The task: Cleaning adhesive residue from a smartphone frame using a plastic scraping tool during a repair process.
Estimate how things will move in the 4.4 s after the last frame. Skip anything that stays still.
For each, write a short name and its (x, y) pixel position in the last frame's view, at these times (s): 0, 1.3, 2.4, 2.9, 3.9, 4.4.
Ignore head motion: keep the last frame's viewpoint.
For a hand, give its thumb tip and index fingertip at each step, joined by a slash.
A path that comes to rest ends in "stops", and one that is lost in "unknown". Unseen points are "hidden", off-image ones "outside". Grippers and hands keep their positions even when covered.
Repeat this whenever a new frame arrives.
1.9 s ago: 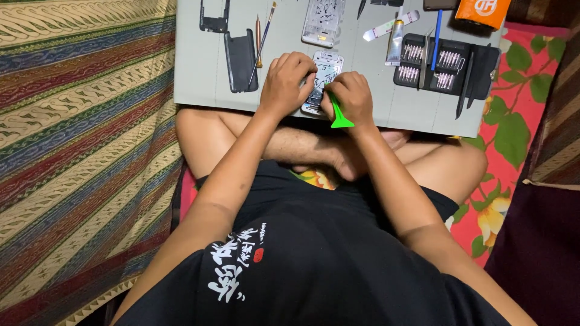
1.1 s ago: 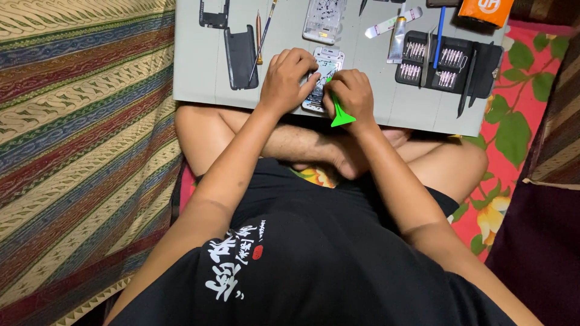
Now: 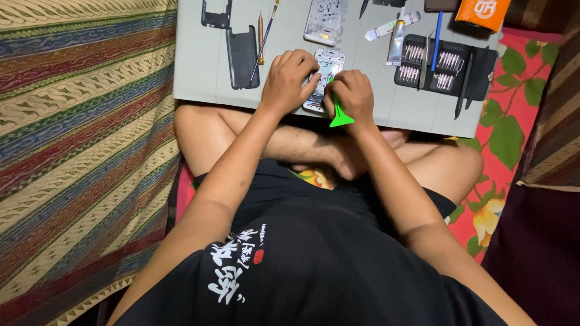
white smartphone frame with black adhesive residue: (324, 81) (324, 84) (323, 85) (323, 85) (329, 89) (333, 89)

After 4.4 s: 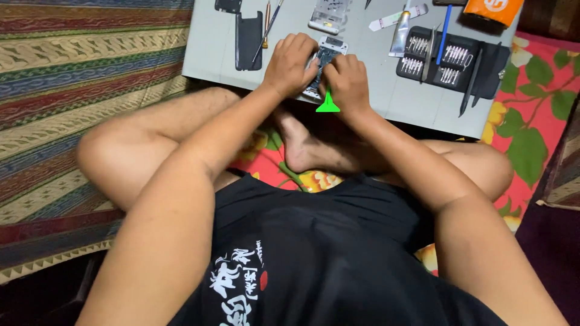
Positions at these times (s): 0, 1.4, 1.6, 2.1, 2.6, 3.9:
green plastic scraper: (328, 101) (325, 85) (327, 83) (337, 76) stops
white smartphone frame with black adhesive residue: (324, 69) (317, 51) (317, 51) (323, 51) stops
left hand: (316, 61)/(316, 48) (308, 38)/(306, 38) (305, 26)/(300, 33) (312, 67)/(322, 27) (315, 65)/(322, 32) (315, 67)/(320, 33)
right hand: (322, 80)/(327, 74) (314, 52)/(319, 53) (317, 50)/(321, 51) (324, 49)/(327, 50) (325, 47)/(329, 54) (324, 42)/(332, 53)

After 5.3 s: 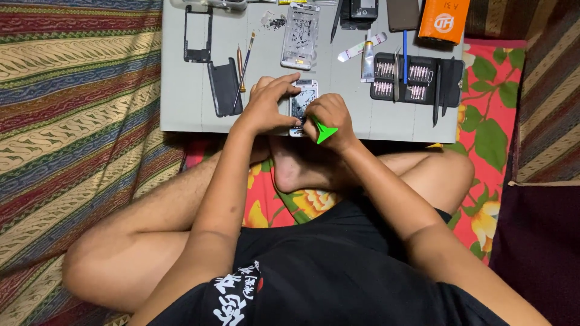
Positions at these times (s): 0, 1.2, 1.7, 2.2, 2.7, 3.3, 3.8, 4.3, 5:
left hand: (298, 125)/(298, 94) (300, 123)/(300, 92) (299, 121)/(300, 92) (298, 121)/(301, 91) (301, 122)/(301, 91) (296, 118)/(298, 89) (296, 120)/(299, 72) (300, 121)/(299, 90) (298, 118)/(299, 88)

